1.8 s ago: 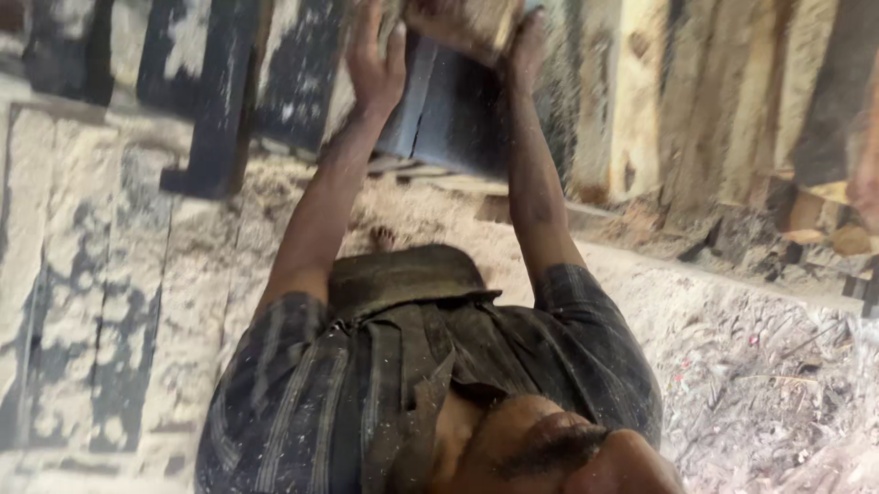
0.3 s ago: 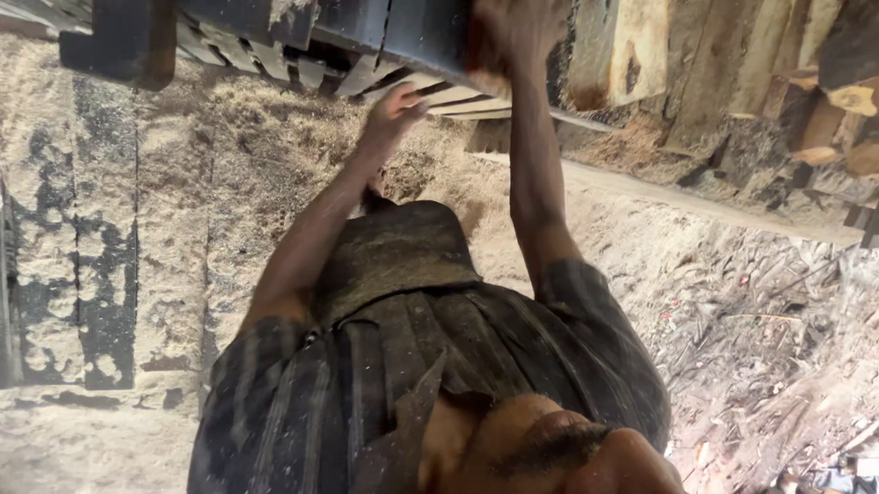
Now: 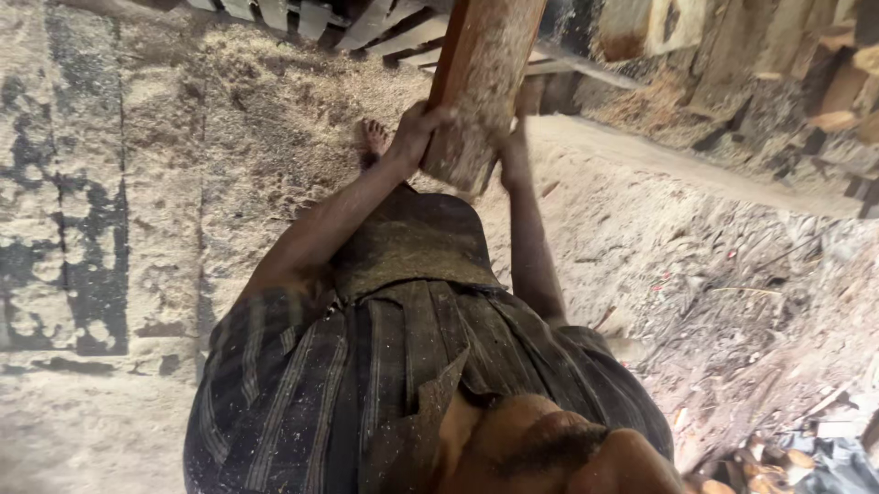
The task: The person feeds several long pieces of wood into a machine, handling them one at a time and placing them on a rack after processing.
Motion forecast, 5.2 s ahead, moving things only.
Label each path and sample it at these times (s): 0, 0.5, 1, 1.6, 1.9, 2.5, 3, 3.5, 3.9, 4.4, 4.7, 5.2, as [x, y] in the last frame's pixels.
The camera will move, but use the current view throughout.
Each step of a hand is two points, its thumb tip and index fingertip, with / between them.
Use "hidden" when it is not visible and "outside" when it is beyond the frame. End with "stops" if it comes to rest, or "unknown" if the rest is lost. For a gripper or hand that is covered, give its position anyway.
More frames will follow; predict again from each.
reddish-brown timber with bark: [481, 75] [427, 103] [431, 97] [452, 38] outside outside outside outside hidden hidden hidden outside
long black guide fence: [163, 3] [163, 3] [163, 3] [163, 3] [163, 3] [163, 3] [163, 3] [163, 3] outside outside [432, 59] [404, 5]
left hand: [453, 111]/[453, 112] [381, 197]/[383, 176] [393, 188]/[375, 151] [420, 136]/[390, 84] [435, 74]/[407, 19] outside outside outside [223, 24]/outside [310, 31]/outside [394, 188]/[366, 155] [386, 101]/[376, 66]
right hand: [483, 121]/[540, 81] [412, 200]/[462, 159] [414, 192]/[466, 151] [437, 136]/[482, 98] [458, 76]/[502, 41] outside outside outside outside outside [409, 129]/[432, 98] [386, 35]/outside

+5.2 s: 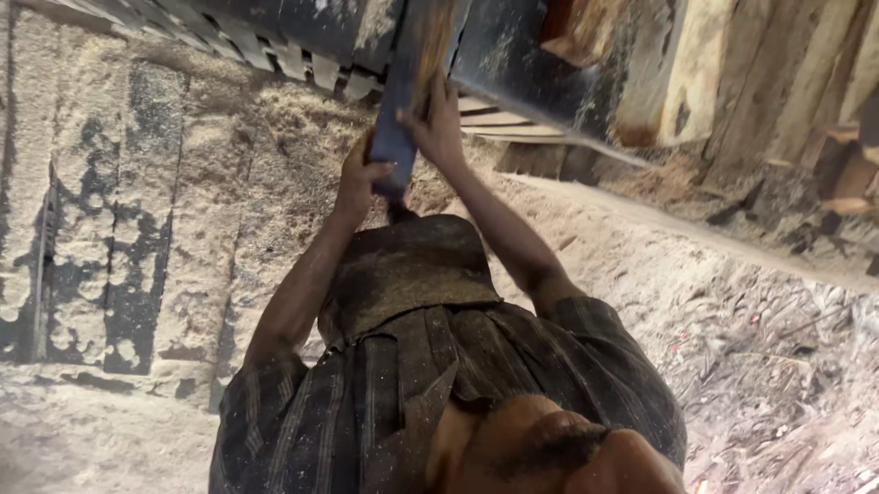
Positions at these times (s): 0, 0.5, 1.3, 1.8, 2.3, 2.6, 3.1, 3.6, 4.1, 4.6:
reddish-brown timber with bark: [580, 27] [541, 25] [448, 151] [443, 113] [451, 58] [455, 35] [475, 9] outside hidden hidden
pale plank with dark knots: [694, 71] [694, 71] [694, 71] [694, 71] [694, 71] [694, 71] [694, 71] [694, 71] [635, 44] [498, 127]
long black guide fence: [412, 82] [403, 4] stops
left hand: [392, 172]/[384, 138] [447, 193]/[435, 152] [402, 273]/[398, 248] [399, 234]/[394, 203] [351, 127]/[353, 118] [352, 70]/[346, 77] [425, 130]/[413, 104] outside [462, 110]/[448, 63] [453, 197]/[442, 170]
right hand: [395, 111]/[442, 61] outside [412, 249]/[468, 204] [411, 204]/[463, 158] [430, 107]/[482, 62] [463, 23]/outside [479, 95]/[494, 72] outside outside [489, 145]/[529, 106]

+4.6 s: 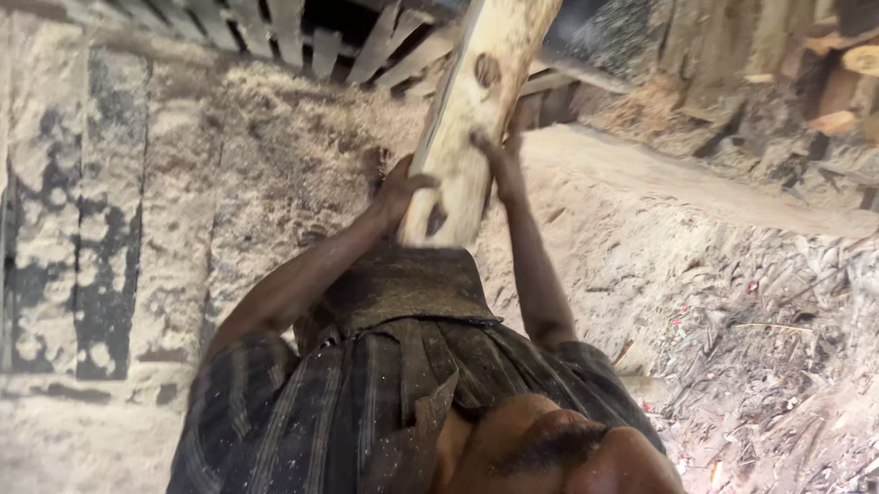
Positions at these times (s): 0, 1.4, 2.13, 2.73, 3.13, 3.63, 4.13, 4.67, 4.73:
reddish-brown timber with bark: hidden outside outside outside outside [549, 26] [443, 81] [437, 27] [437, 25]
pale plank with dark knots: [475, 110] [428, 11] [440, 22] outside outside hidden hidden hidden hidden
left hand: [439, 184]/[429, 158] [405, 121]/[391, 82] [400, 162]/[379, 103] [413, 95]/[405, 9] outside [468, 91]/[439, 30] [407, 217]/[401, 181] [396, 159]/[389, 127] [396, 148]/[386, 115]
right hand: [472, 131]/[513, 92] [447, 67]/[477, 37] [440, 137]/[476, 111] [463, 45]/[486, 24] unknown

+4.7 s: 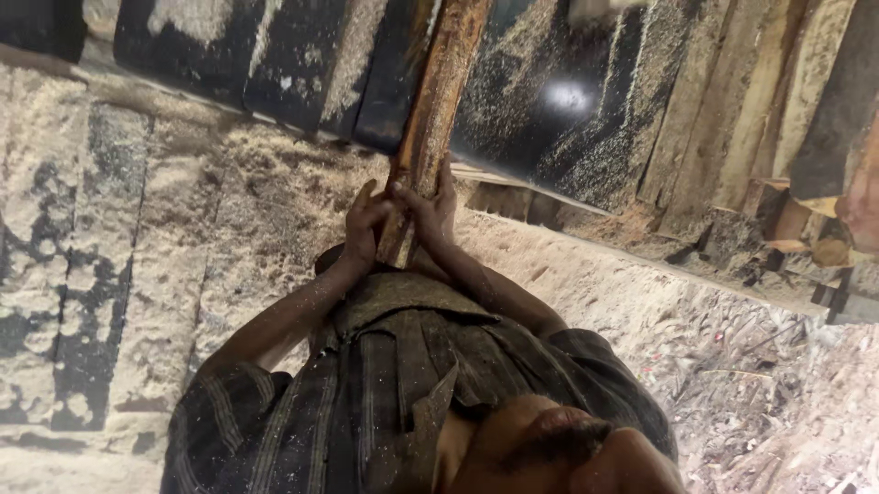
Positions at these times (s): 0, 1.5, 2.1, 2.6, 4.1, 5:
reddish-brown timber with bark: [437, 110] hidden hidden hidden [608, 76] [608, 76]
pale plank with dark knots: hidden hidden [478, 164] [446, 175] [459, 118] [474, 29]

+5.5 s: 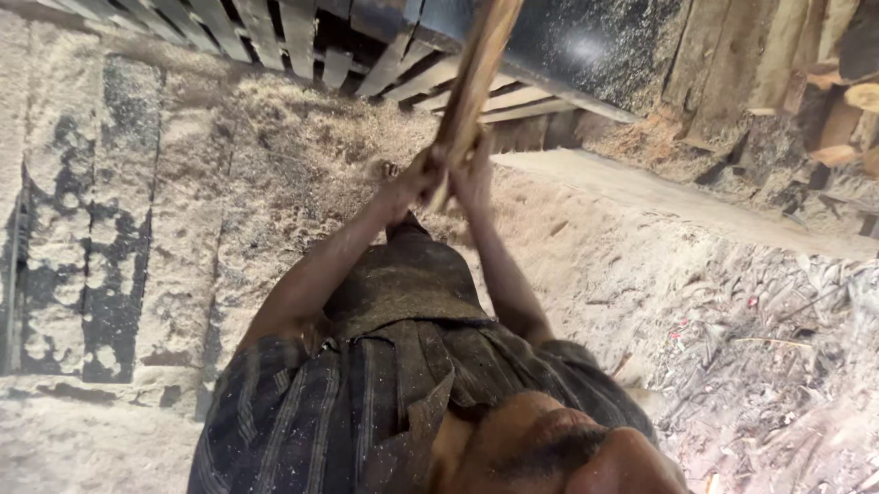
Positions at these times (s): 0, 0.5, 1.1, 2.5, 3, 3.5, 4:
reddish-brown timber with bark: [471, 89] [428, 94] [437, 48] outside hidden hidden hidden
pale plank with dark knots: hidden hidden [597, 23] [597, 23] [500, 58] [442, 116] [449, 80]
left hand: [451, 176]/[436, 146] [410, 222]/[403, 197] [415, 155]/[399, 118] [431, 26]/outside [462, 125]/[441, 94] [412, 246]/[400, 202] [419, 223]/[400, 175]
right hand: [444, 143]/[480, 127] [392, 160]/[449, 94] [410, 88]/[467, 28] outside [473, 79]/[525, 69] [406, 200]/[464, 141] [411, 175]/[475, 116]

